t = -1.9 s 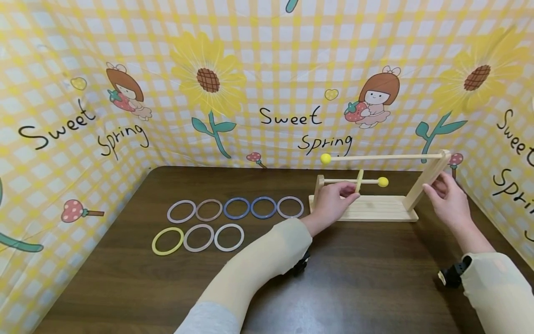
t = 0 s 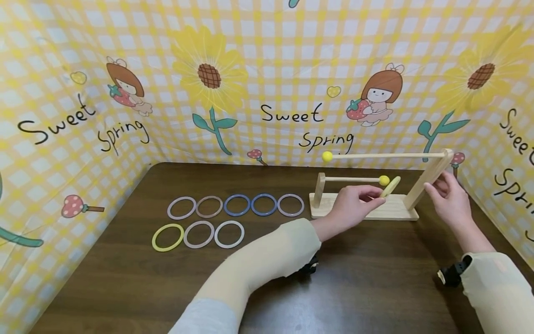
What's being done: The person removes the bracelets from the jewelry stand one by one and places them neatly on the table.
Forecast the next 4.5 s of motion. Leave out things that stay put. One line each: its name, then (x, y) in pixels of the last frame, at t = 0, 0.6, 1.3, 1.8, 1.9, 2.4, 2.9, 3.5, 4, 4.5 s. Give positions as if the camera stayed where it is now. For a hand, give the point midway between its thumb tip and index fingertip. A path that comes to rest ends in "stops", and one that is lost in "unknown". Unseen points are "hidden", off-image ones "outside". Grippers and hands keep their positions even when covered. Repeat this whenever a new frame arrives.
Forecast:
pale yellow-green bangle bracelet: (390, 187) (368, 205) (316, 196) (288, 204) (286, 207) (271, 224) (263, 231) stops
left hand: (374, 197) (347, 210) (297, 196) (270, 195) (268, 198) (259, 210) (255, 216) stops

